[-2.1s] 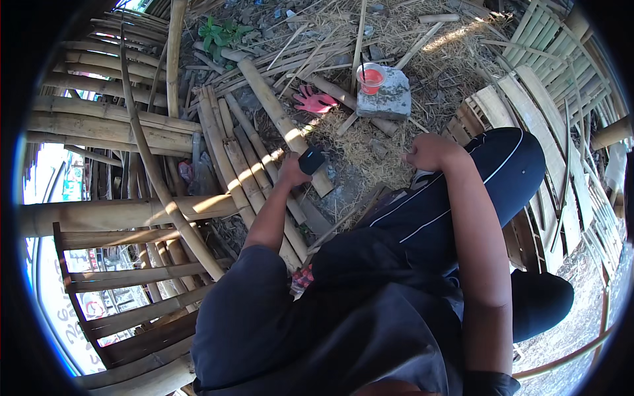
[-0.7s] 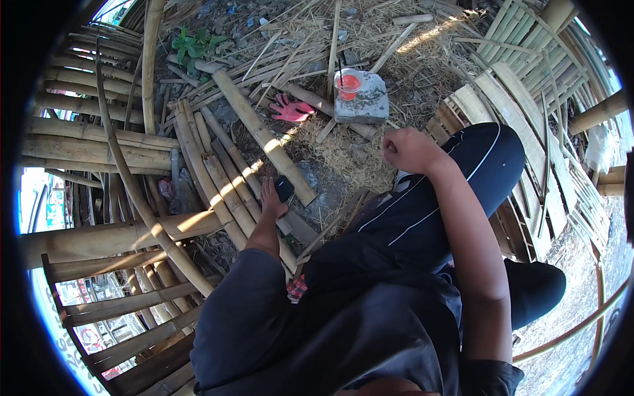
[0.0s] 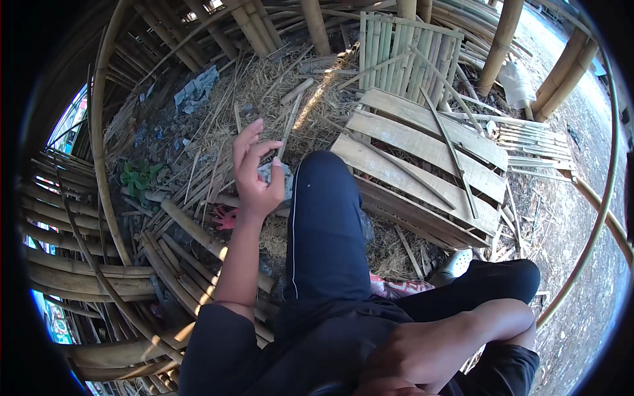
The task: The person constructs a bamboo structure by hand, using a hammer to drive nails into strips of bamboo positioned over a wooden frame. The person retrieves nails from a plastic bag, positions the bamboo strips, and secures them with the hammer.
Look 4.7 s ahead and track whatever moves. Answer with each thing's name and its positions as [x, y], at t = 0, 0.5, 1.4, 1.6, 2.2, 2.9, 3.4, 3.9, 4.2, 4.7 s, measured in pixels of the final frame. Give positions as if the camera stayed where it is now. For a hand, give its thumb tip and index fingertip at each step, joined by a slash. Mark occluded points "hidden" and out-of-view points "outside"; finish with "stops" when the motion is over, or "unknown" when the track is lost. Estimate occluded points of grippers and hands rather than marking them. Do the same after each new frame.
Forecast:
thin bamboo strip: [396, 163] [396, 163] [388, 161] [385, 160] [384, 158] [309, 58] [384, 101] [410, 118] [405, 119] [408, 131]
thin bamboo strip: [452, 150] [452, 150] [452, 150] [441, 144] [447, 129] [477, 92] [462, 67] [465, 104] [472, 116] [480, 130]
left hand: [267, 165]/[269, 146] [416, 179]/[426, 164] [399, 178]/[407, 173] [399, 178]/[405, 174] [395, 171]/[401, 166] [324, 59]/[314, 49] [384, 80]/[378, 59] [417, 84]/[421, 78] [412, 79]/[423, 84] [428, 92]/[430, 78]
right hand: outside [433, 365]/[406, 357] [455, 197]/[465, 192] [459, 208]/[466, 205] [462, 186]/[466, 186] [487, 165]/[489, 169] [508, 153]/[507, 164] [542, 163]/[548, 169] [551, 167]/[557, 168] [548, 172]/[551, 168]

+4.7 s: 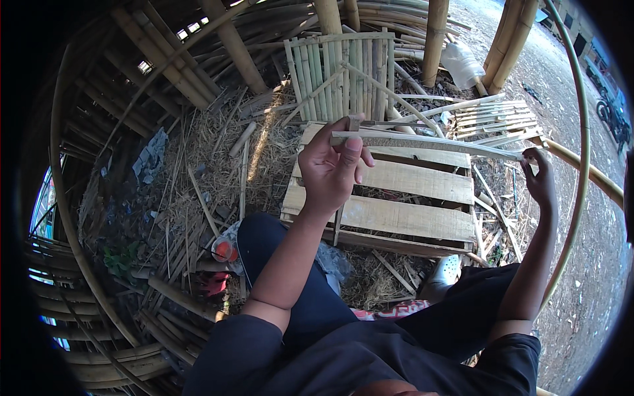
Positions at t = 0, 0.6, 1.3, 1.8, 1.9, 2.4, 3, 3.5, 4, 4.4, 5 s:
thin bamboo strip: [343, 198] [390, 147] [399, 147] [377, 199] [380, 199] [380, 198] [376, 210] [374, 215] [375, 223] [365, 226] [359, 195]
thin bamboo strip: [436, 143] [428, 169] [458, 163] [460, 164] [460, 164] [464, 167] [460, 179] [454, 192] [456, 190] [446, 184] [311, 62]
left hand: [357, 142]/[360, 116] [396, 162]/[397, 141] [402, 154]/[396, 126] [398, 147]/[398, 129] [399, 148]/[399, 130] [402, 156]/[403, 138] [394, 193]/[397, 183] [386, 197]/[385, 191] [391, 205]/[389, 196] [376, 190]/[372, 190] [269, 125]/[282, 123]
right hand: [521, 160]/[524, 154] [439, 185]/[441, 170] [461, 169]/[464, 164] [463, 169]/[464, 166] [463, 169]/[465, 166] [466, 170]/[468, 167] [460, 185]/[457, 178] [453, 195]/[449, 188] [453, 195]/[450, 188] [467, 169]/[468, 155] [484, 166]/[487, 152]

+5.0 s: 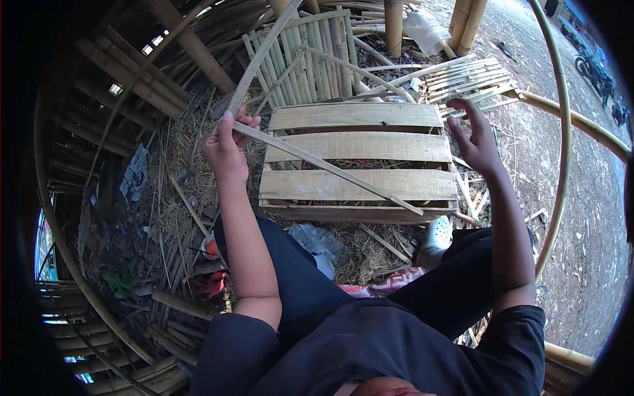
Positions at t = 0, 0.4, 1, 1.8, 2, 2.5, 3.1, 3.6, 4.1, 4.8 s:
thin bamboo strip: [327, 166] [324, 166] [388, 62] [376, 86] [374, 89] [350, 129] [350, 146] [360, 152] [367, 152] [365, 157]
thin bamboo strip: [263, 49] [274, 69] [271, 92] [322, 116] [324, 101] [305, 120] [302, 121] [303, 118] [303, 118] [307, 113]
left hand: [228, 114]/[241, 111] [248, 133]/[259, 133] [252, 141]/[266, 144] [287, 154]/[300, 157] [293, 153]/[305, 156] [306, 178]/[317, 181] [308, 171]/[306, 167] [321, 175]/[309, 154] [322, 175]/[314, 156] [310, 171]/[304, 148]
right hand: [450, 117]/[452, 104] [388, 204]/[389, 189] [434, 126]/[434, 122] [415, 141]/[402, 120] [417, 147]/[404, 126] [408, 153]/[401, 142] [407, 161]/[399, 153] [413, 164]/[406, 155] [421, 163]/[414, 152] [418, 166]/[413, 163]

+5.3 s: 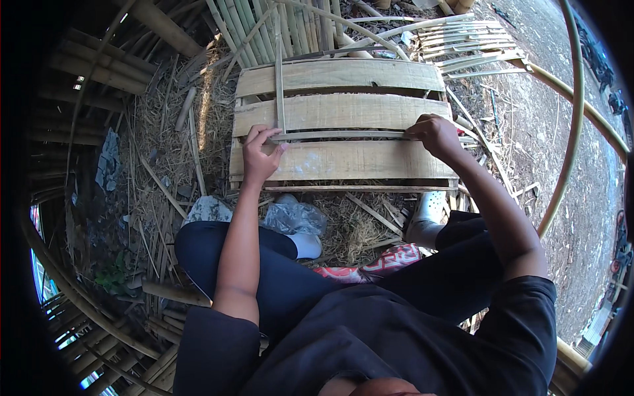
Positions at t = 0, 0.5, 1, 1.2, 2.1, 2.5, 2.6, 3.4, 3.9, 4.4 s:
thin bamboo strip: [352, 134] [350, 134] [349, 129] [352, 128] [368, 132] [378, 129] [369, 132] [390, 134] stops
thin bamboo strip: [279, 71] [279, 73] [279, 73] [280, 76] [278, 57] stops
clear plastic bag of nails: [296, 219] [296, 219] [296, 219] [296, 219] [296, 225] [336, 216] [323, 223] [331, 76] [289, 21] [344, 37]
left hand: [286, 145]/[280, 130] [285, 143]/[282, 130] [284, 141]/[283, 125] [286, 141]/[285, 125] [285, 140]/[276, 124] [287, 134]/[280, 118] [280, 137]/[274, 122] [291, 143]/[317, 120] [301, 106]/[300, 90] [334, 108]/[331, 98]
right hand: [417, 135]/[408, 134] [408, 137]/[404, 135] [413, 134]/[403, 134] [404, 135]/[400, 129] [324, 230]/[317, 222] [356, 211]/[344, 212] [344, 212]/[330, 216] [389, 54]/[342, 47] outside/[387, 22] [399, 33]/[392, 32]

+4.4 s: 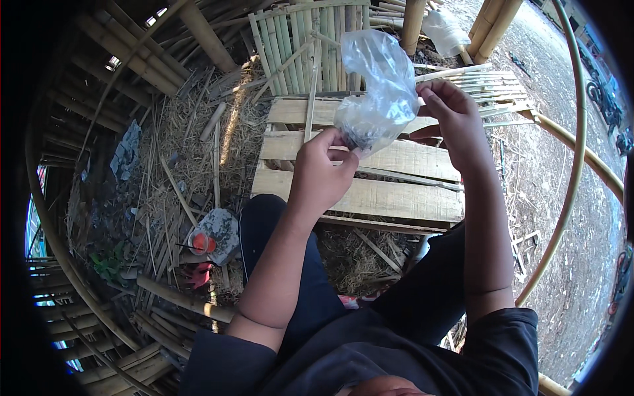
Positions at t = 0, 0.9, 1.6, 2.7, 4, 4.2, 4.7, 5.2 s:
clear plastic bag of nails: [377, 94] [359, 163] [367, 158] [362, 151] [367, 150] [369, 155] [350, 137] [358, 144]
left hand: [358, 149]/[356, 139] [346, 156]/[351, 150] [349, 146]/[348, 125] [332, 134]/[353, 132] [365, 160]/[358, 151] [363, 163]/[356, 155] [340, 156]/[345, 149] [348, 147]/[358, 136]
right hand: [420, 90]/[414, 88] [378, 120]/[383, 116] [374, 120]/[387, 139] [394, 131]/[381, 123] [373, 168]/[374, 168] [368, 181]/[371, 182] [363, 157]/[359, 148] [388, 152]/[381, 152]

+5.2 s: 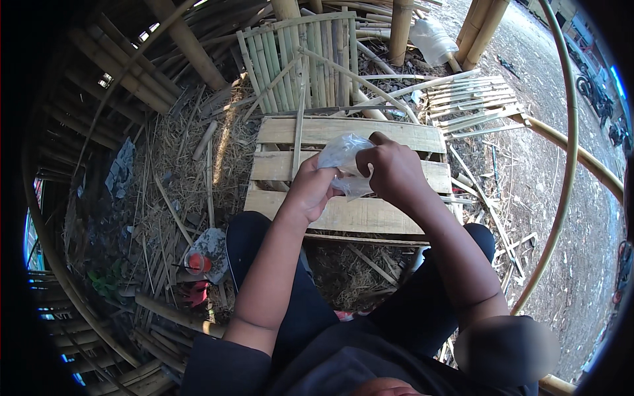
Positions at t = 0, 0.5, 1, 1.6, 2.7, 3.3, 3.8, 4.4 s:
clear plastic bag of nails: [347, 163] [348, 159] [349, 160] [348, 160] [350, 247] [349, 263] [337, 269] [333, 265]
left hand: [337, 167]/[346, 154] [341, 168]/[347, 151] [342, 169]/[347, 153] [339, 170]/[345, 152] [352, 264]/[350, 256] [331, 268]/[336, 260] [346, 276]/[349, 258] [331, 259]/[334, 250]
right hand: [377, 170]/[370, 171] [370, 169]/[361, 163] [371, 174]/[362, 173] [366, 170]/[366, 165] [365, 263]/[369, 259] [368, 277]/[374, 273] [385, 263]/[385, 261] [336, 262]/[346, 263]

